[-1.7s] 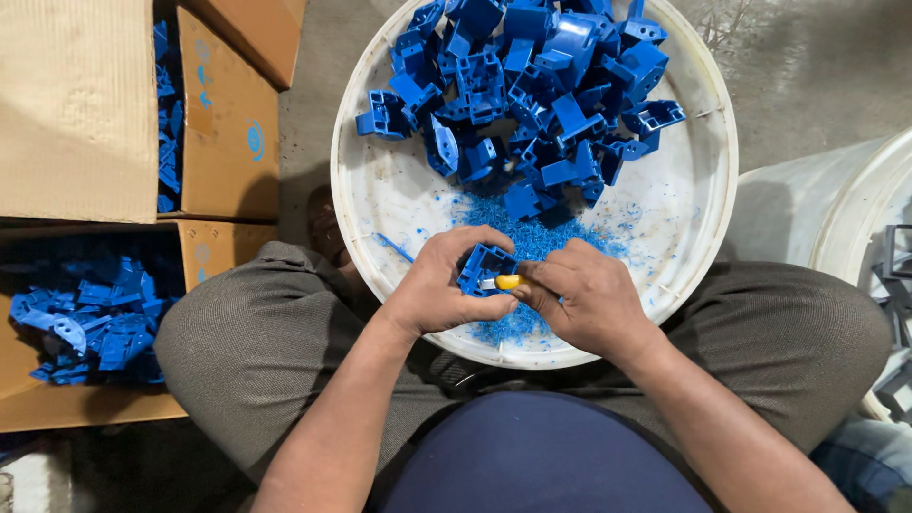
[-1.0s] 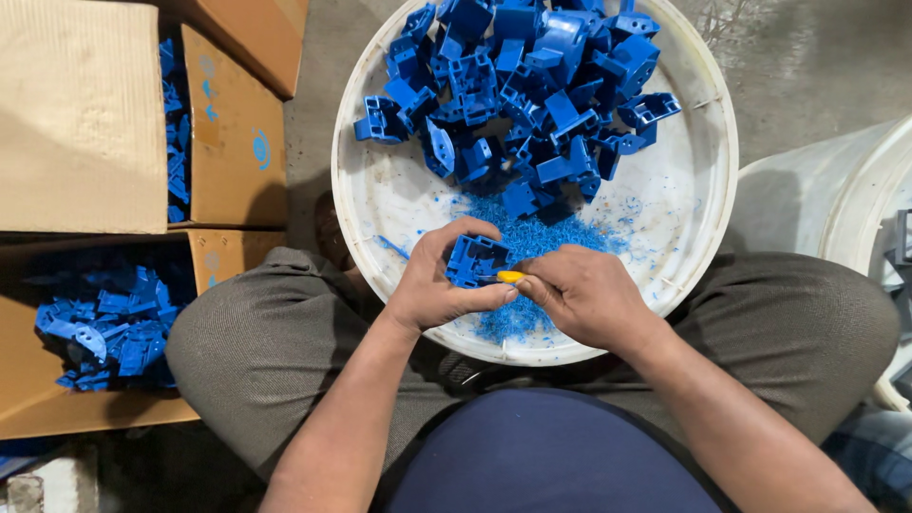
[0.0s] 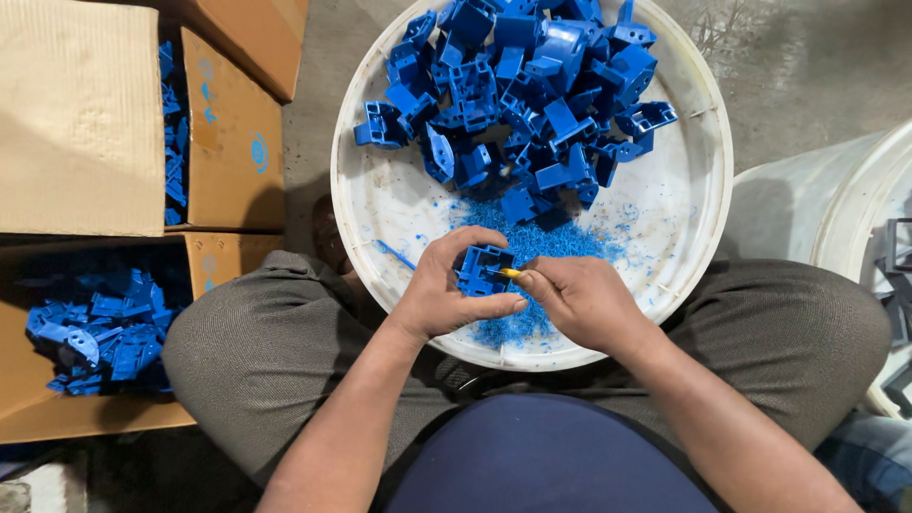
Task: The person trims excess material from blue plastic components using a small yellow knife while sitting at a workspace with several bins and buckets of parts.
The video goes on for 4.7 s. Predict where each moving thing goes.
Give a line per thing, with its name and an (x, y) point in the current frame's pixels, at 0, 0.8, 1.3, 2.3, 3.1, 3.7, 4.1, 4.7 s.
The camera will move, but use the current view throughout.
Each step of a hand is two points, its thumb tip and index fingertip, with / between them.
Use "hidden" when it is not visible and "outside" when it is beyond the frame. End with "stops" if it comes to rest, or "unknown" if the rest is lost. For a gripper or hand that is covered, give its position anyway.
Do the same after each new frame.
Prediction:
small yellow knife: (510, 272) (513, 280) (552, 270) (552, 243) (535, 261) (524, 292) (553, 269) (539, 288)
blue plastic component: (484, 271) (477, 271) (491, 262) (512, 271) (490, 268) (483, 264) (480, 277) (491, 314)
left hand: (518, 307)/(506, 252) (510, 312)/(501, 257) (523, 298)/(503, 233) (543, 294)/(524, 241) (486, 278)/(478, 243) (480, 270)/(469, 236) (489, 286)/(491, 252) (493, 282)/(503, 274)
right hand: (519, 276)/(531, 289) (519, 286)/(526, 283) (525, 289)/(534, 258) (552, 254)/(530, 256) (538, 267)/(541, 252) (523, 296)/(528, 290) (541, 281)/(530, 261) (505, 314)/(548, 298)

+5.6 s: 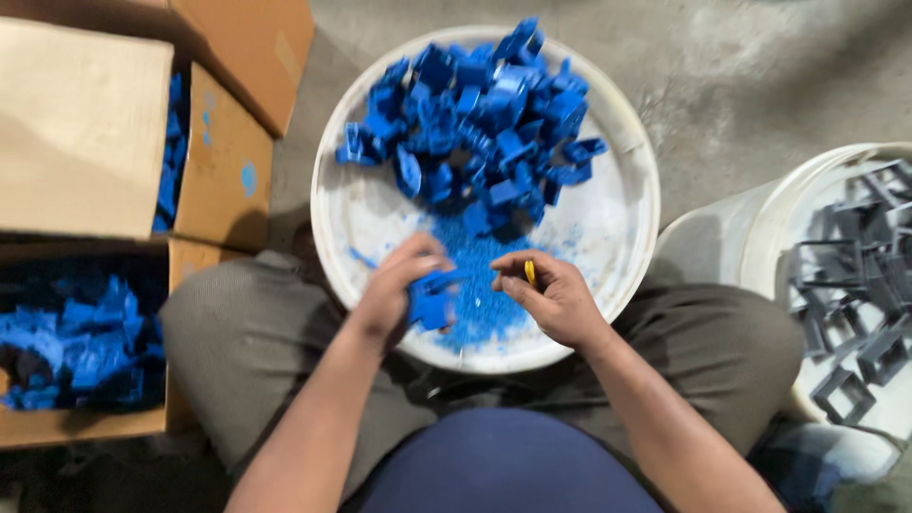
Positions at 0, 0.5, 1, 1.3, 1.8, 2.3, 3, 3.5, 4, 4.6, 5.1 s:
small yellow knife: (530, 271) (557, 198) (542, 265) (505, 296) (537, 259) (510, 257) (492, 268) (493, 272) (493, 272) (493, 277) (492, 286)
blue plastic component: (506, 192) (506, 192) (514, 231) (476, 279) (461, 248) (466, 267) (466, 277) stops
left hand: (428, 260)/(440, 257) (113, 330)/(76, 308) (473, 238)/(487, 247) (478, 251)/(487, 267) (450, 238)/(464, 229) (468, 264)/(466, 248) (465, 231)/(470, 239) (466, 237)/(468, 240) (465, 241)/(467, 244) stops
right hand: (502, 281)/(495, 264) (532, 211)/(546, 189) (524, 271)/(528, 254) (499, 303)/(486, 284) (513, 266)/(520, 262) (509, 260)/(495, 244) (458, 316)/(488, 270) (460, 322)/(493, 277) (459, 320)/(497, 275) (456, 322)/(497, 284) (455, 318)/(500, 297)

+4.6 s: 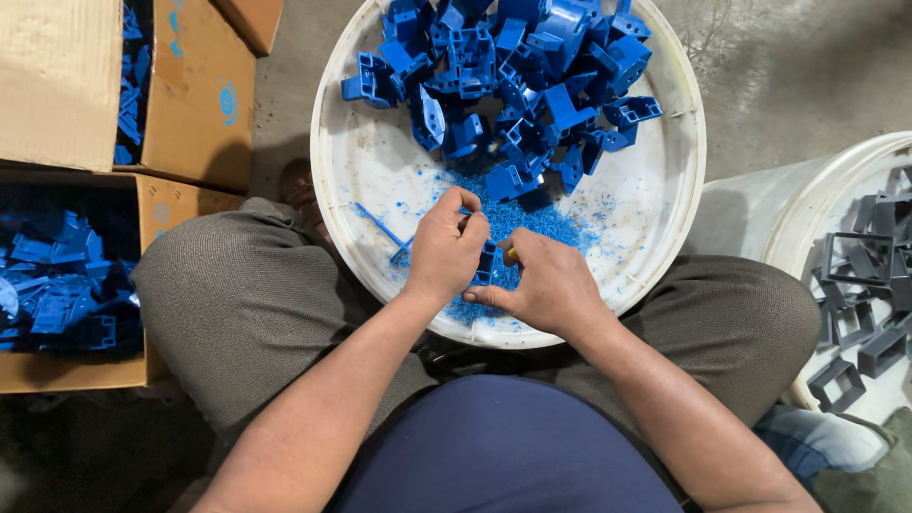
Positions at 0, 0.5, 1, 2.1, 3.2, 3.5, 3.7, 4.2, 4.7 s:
small yellow knife: (510, 254) (508, 264) (506, 277) hidden (517, 245) (514, 250) (515, 251) (515, 255) (516, 260)
left hand: (479, 216)/(479, 215) (478, 214)/(479, 211) (477, 212)/(478, 211) (475, 212)/(473, 234) stops
right hand: (467, 301)/(511, 260) (466, 297)/(515, 276) (465, 294)/(516, 285) (477, 280)/(515, 253) (476, 280)/(519, 259) (475, 279)/(519, 262) (476, 278)/(519, 258) (474, 277)/(520, 259) (479, 276)/(523, 272)

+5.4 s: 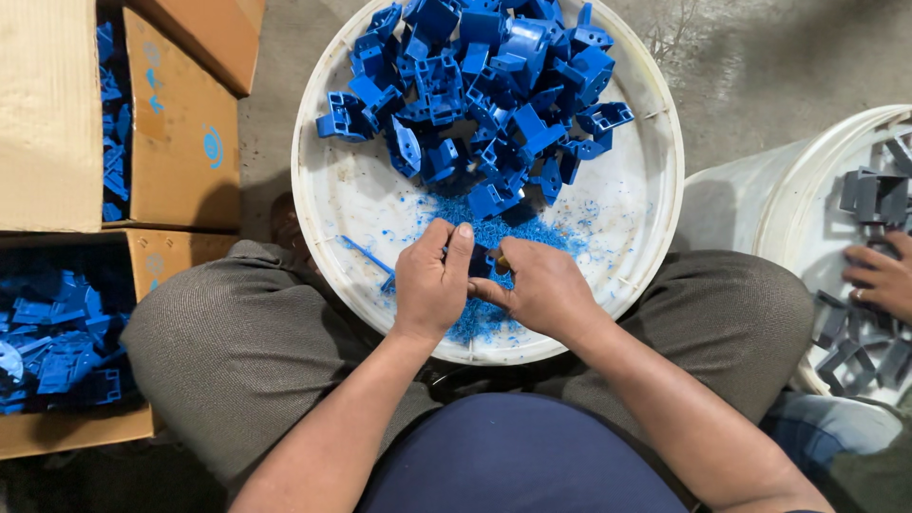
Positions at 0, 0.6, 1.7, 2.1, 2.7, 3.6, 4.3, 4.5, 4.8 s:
blue plastic component: (479, 261) (478, 258) (472, 252) (464, 244) (470, 270) stops
left hand: (466, 229)/(460, 253) (462, 223)/(459, 245) (468, 250)/(465, 238) (469, 236)/(465, 235) (466, 233)/(466, 250) (470, 233)/(468, 250) stops
right hand: (466, 290)/(503, 266) (467, 287)/(505, 283) (466, 280)/(506, 288) (471, 282)/(504, 272) (461, 322)/(498, 264) (456, 321)/(501, 275) (458, 313)/(499, 279) stops

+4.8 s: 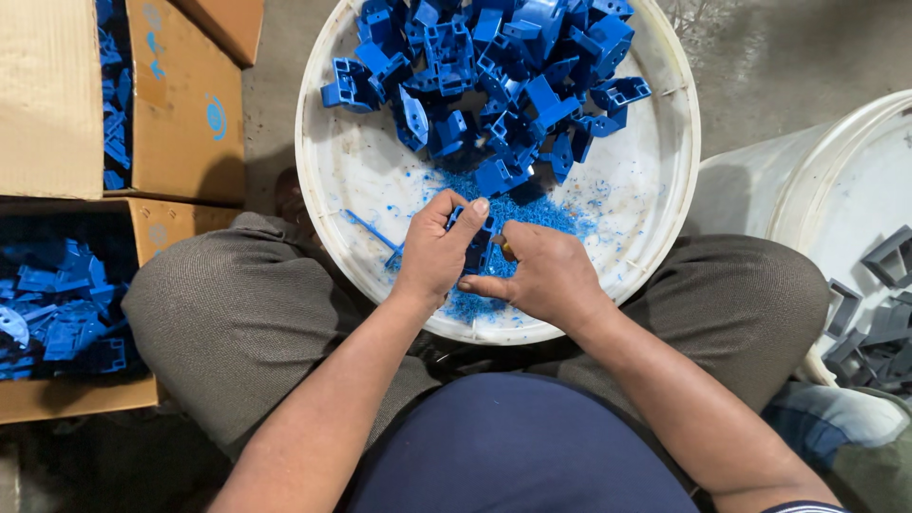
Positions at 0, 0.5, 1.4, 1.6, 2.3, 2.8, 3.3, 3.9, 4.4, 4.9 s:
small yellow knife: (503, 244) (503, 242) (503, 256) (504, 257) (508, 234) (507, 244) (531, 208) (508, 231) (512, 237) (504, 249)
blue plastic component: (477, 242) (476, 240) (472, 239) (473, 236) (474, 225) (475, 222) (477, 239) (466, 242) (470, 232) (475, 246)
left hand: (482, 205)/(476, 226) (479, 202)/(474, 224) (473, 198)/(472, 220) (472, 195)/(472, 218) (442, 195)/(459, 203) (439, 194)/(456, 203) (477, 203)/(477, 212) (469, 191)/(471, 203) (465, 183)/(461, 211) (483, 198)/(469, 222)
right hand: (467, 289)/(513, 257) (467, 286)/(511, 252) (462, 288)/(514, 266) (464, 286)/(515, 270) (472, 260)/(510, 251) (474, 250)/(509, 259) (524, 207)/(523, 214) (495, 239)/(506, 240) (472, 273)/(502, 238) (467, 281)/(505, 253)

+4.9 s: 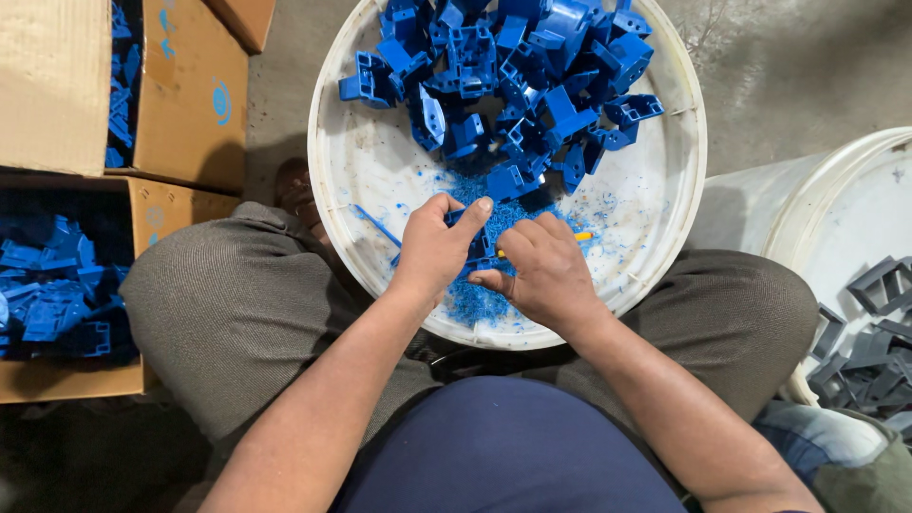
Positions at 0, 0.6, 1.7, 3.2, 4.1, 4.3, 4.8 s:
small yellow knife: (507, 254) (512, 257) (507, 252) (502, 257) (499, 259) (498, 268) (499, 270)
right hand: (469, 283)/(508, 258) (466, 285)/(519, 265) (466, 298)/(506, 252) (464, 291)/(508, 263) (463, 287)/(508, 275) (462, 286)/(508, 280) (461, 286)/(512, 282)

